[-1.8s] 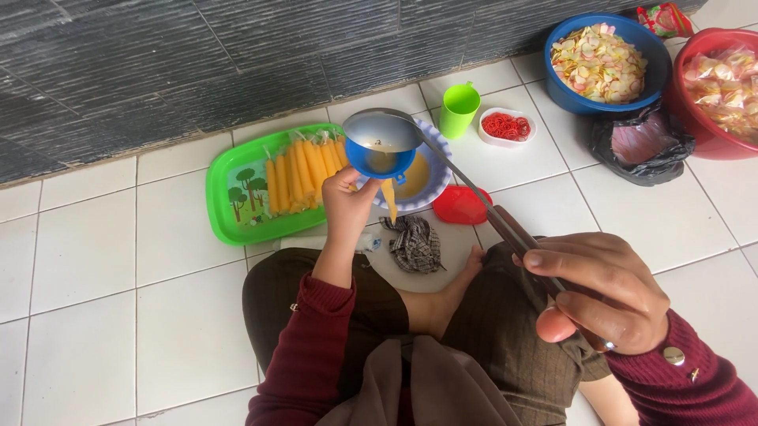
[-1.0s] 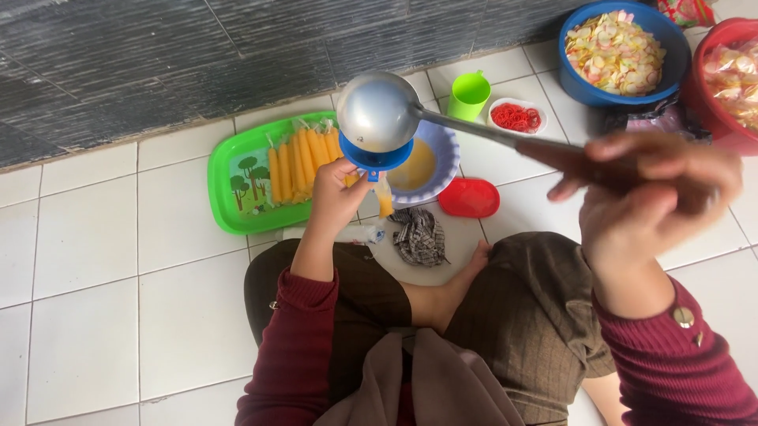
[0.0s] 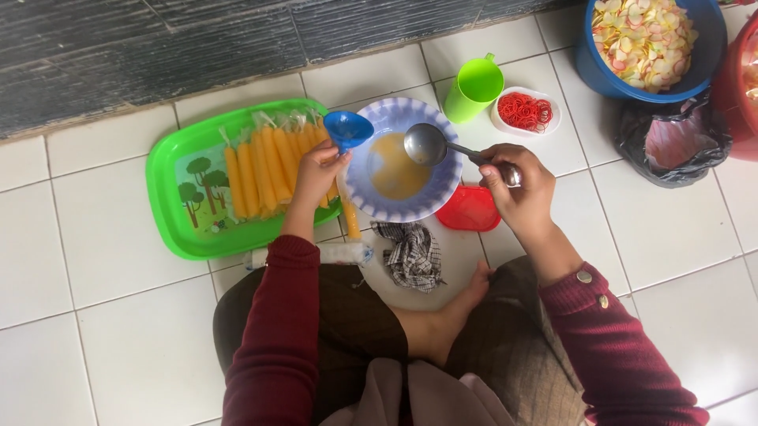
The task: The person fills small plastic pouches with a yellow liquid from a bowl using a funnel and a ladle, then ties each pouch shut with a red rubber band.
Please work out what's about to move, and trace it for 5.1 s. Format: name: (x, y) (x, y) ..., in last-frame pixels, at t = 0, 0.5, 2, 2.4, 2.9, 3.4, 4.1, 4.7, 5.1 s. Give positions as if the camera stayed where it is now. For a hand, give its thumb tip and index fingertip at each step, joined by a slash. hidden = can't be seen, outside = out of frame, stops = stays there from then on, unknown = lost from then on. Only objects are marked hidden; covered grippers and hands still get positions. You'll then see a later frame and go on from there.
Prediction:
metal ladle with wooden handle: (459, 149) (453, 148) (512, 149) (572, 137) (688, 240) (719, 249) (619, 342) (505, 154) (465, 174)
blue plastic funnel: (347, 129) (366, 127) (368, 149) (383, 163) (404, 195) (407, 206) (398, 195) (350, 197) (336, 188)
plastic pouch of yellow liquid: (349, 211) (351, 209) (352, 201) (372, 224) (408, 244) (403, 267) (399, 261) (354, 243) (352, 225)
left hand: (356, 153)/(345, 147) (370, 152)/(363, 145) (364, 177)/(368, 165) (382, 198)/(383, 180) (409, 223)/(415, 205) (412, 236)/(419, 224) (399, 224)/(405, 221) (355, 224)/(355, 225) (337, 210)/(343, 203)
right hand: (480, 167)/(493, 163) (455, 179)/(463, 166) (648, 119)/(628, 134) outside outside outside outside (643, 176)/(625, 172) (499, 190)/(507, 190)

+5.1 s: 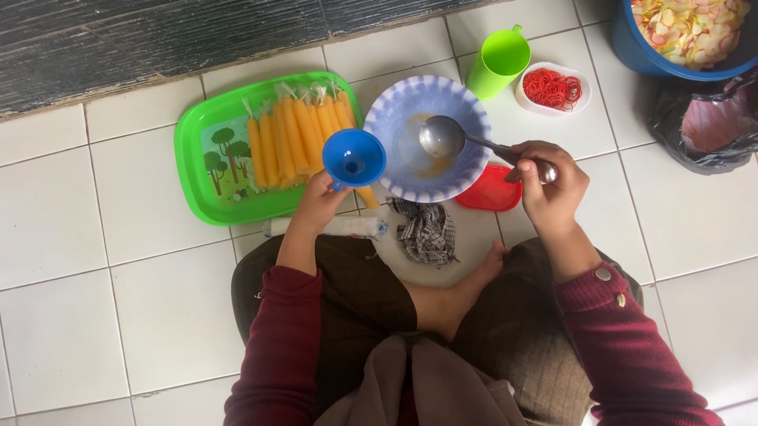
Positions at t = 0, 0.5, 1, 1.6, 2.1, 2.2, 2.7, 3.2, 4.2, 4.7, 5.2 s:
metal ladle with wooden handle: (483, 143) (486, 143) (494, 134) (460, 108) (462, 118) (462, 123) (480, 172) (603, 96) (646, 211) (496, 187) (427, 135)
blue plastic funnel: (353, 159) (342, 159) (358, 110) (373, 94) (382, 101) (385, 99) (387, 106) (376, 137) (404, 152) (348, 155) (334, 158)
plastic pouch of yellow liquid: (367, 196) (365, 193) (367, 174) (367, 171) (372, 171) (373, 170) (374, 179) (369, 193) (399, 236) (354, 225) (354, 208)
lavender scalloped bowl: (426, 138) (426, 138) (426, 138) (433, 142) (437, 140) (439, 136) (436, 156) (419, 114) stops
left hand: (353, 180)/(359, 173) (351, 171)/(353, 179) (358, 132)/(367, 131) (380, 112)/(384, 113) (392, 121)/(382, 135) (392, 119)/(388, 134) (388, 130)/(393, 130) (378, 169)/(389, 166) (412, 200)/(425, 190) (357, 197)/(371, 199) (349, 185)/(362, 190)
right hand: (518, 160)/(526, 160) (518, 157)/(527, 156) (522, 157)/(533, 152) (477, 160)/(479, 146) (505, 148)/(493, 143) (509, 153)/(501, 145) (555, 131)/(547, 139) outside outside (595, 197)/(577, 205) (436, 179)/(471, 176)

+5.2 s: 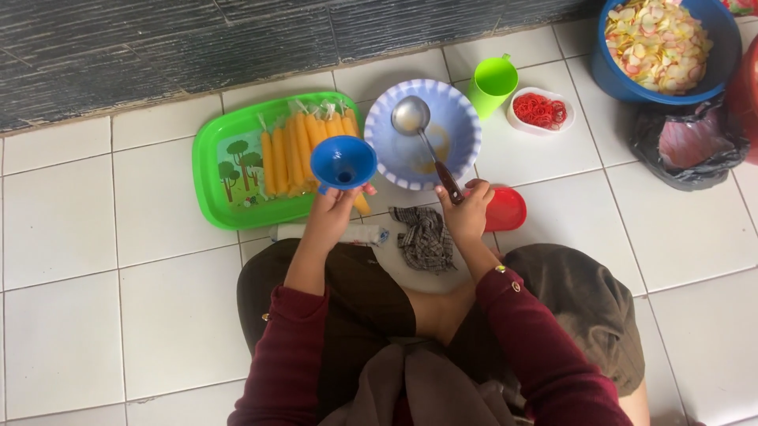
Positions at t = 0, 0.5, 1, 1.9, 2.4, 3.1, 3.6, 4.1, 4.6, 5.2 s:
blue plastic funnel: (343, 163) (399, 188) (511, 163) (398, 132) stops
plastic pouch of yellow liquid: (361, 204) (382, 209) (400, 214) (402, 212) (400, 215) (423, 218) (449, 249) (454, 246) (427, 214) (404, 205)
red plastic lid: (505, 209) (505, 209) (505, 209) (503, 179) (444, 136) stops
checkered cloth rag: (424, 238) (424, 238) (424, 238) (424, 238) (424, 238) (424, 238) (424, 238) (424, 238) (424, 238) (440, 233)
left hand: (358, 183)/(370, 188) (415, 199)/(413, 206) (402, 192)/(412, 199) (403, 196)/(416, 195) (409, 205)/(412, 201) (399, 206)/(420, 192) (469, 214)/(465, 236) (477, 200)/(484, 233) (445, 180)/(454, 199) (402, 168)/(412, 173)
right hand: (437, 189)/(469, 187) (397, 221)/(407, 142) (502, 169)/(539, 146) (538, 194)/(538, 199) (490, 136)/(495, 143) (423, 199)/(419, 188) (450, 205)/(437, 200) (456, 279)/(445, 289) (429, 213)/(422, 178) (395, 240)/(414, 207)

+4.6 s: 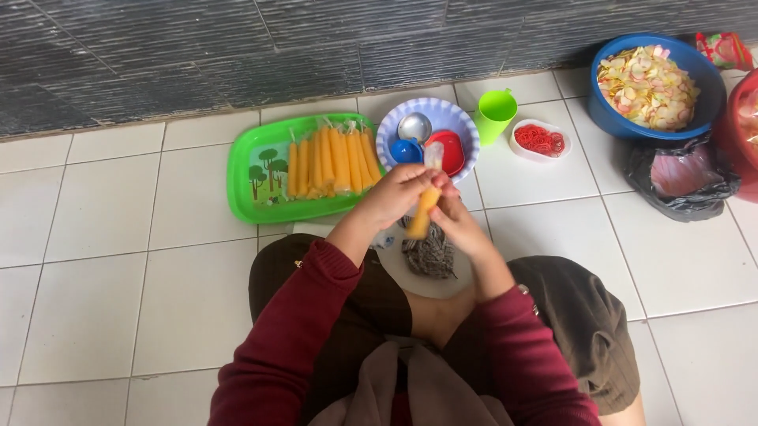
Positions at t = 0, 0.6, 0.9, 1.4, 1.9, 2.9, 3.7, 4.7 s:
plastic pouch of yellow liquid: (425, 202) (410, 208) (345, 216) (366, 222) (367, 214) (412, 220) (364, 209) (449, 251)
checkered cloth rag: (429, 252) (441, 241) (428, 244) (425, 235) (429, 239) (441, 251) stops
left hand: (440, 168)/(447, 185) (409, 175)/(418, 181) (407, 213)/(404, 225) (422, 233)/(418, 239) (417, 237)/(402, 240) (416, 188)/(413, 202) (430, 217)/(427, 225) (434, 204)/(430, 202)
right hand: (428, 204)/(425, 178) (399, 240)/(418, 212) (441, 241)/(450, 234) (421, 231)/(429, 242) (424, 242)/(438, 249) (414, 252)/(406, 220) (428, 202)/(435, 233) (446, 196)/(443, 213)

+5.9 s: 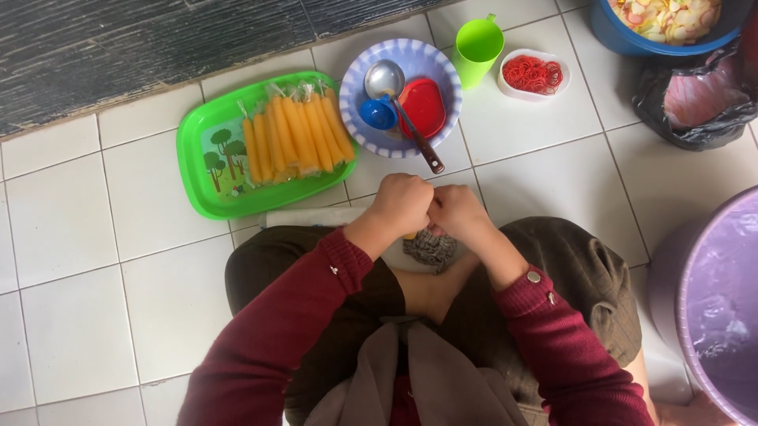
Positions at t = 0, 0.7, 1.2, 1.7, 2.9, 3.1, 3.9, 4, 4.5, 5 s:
plastic pouch of yellow liquid: (411, 233) (426, 199) (418, 206) (428, 210) (431, 212) (432, 212) (431, 218) stops
left hand: (423, 208)/(414, 212) (425, 214)/(418, 221) (416, 215)/(399, 220) (410, 208)/(404, 204) (424, 204)/(429, 192) (424, 196)/(429, 186) (425, 199)/(424, 199) (428, 202)/(423, 201) stops
right hand: (429, 202)/(432, 225) (433, 216)/(434, 218) (425, 213)/(422, 204) (421, 209)/(417, 201) (434, 194)/(431, 195) (433, 194)/(432, 193) stops

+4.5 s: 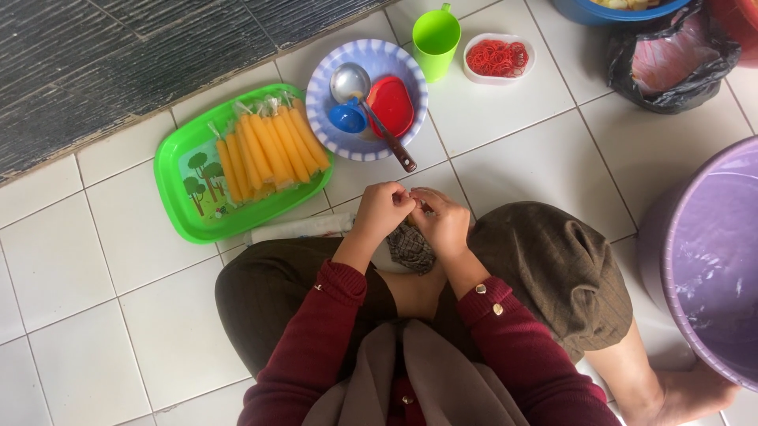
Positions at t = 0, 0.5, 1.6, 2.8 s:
plastic pouch of yellow liquid: (415, 208) (411, 211) hidden (251, 133)
checkered cloth rag: (410, 246) (410, 246) (410, 246) (388, 223)
left hand: (413, 198)/(405, 203) (402, 196)/(400, 199) (405, 198)/(392, 211) (274, 152)/(250, 137)
right hand: (414, 198)/(414, 195) (414, 193)/(412, 189) (409, 201)/(409, 194) (386, 234)/(387, 194)

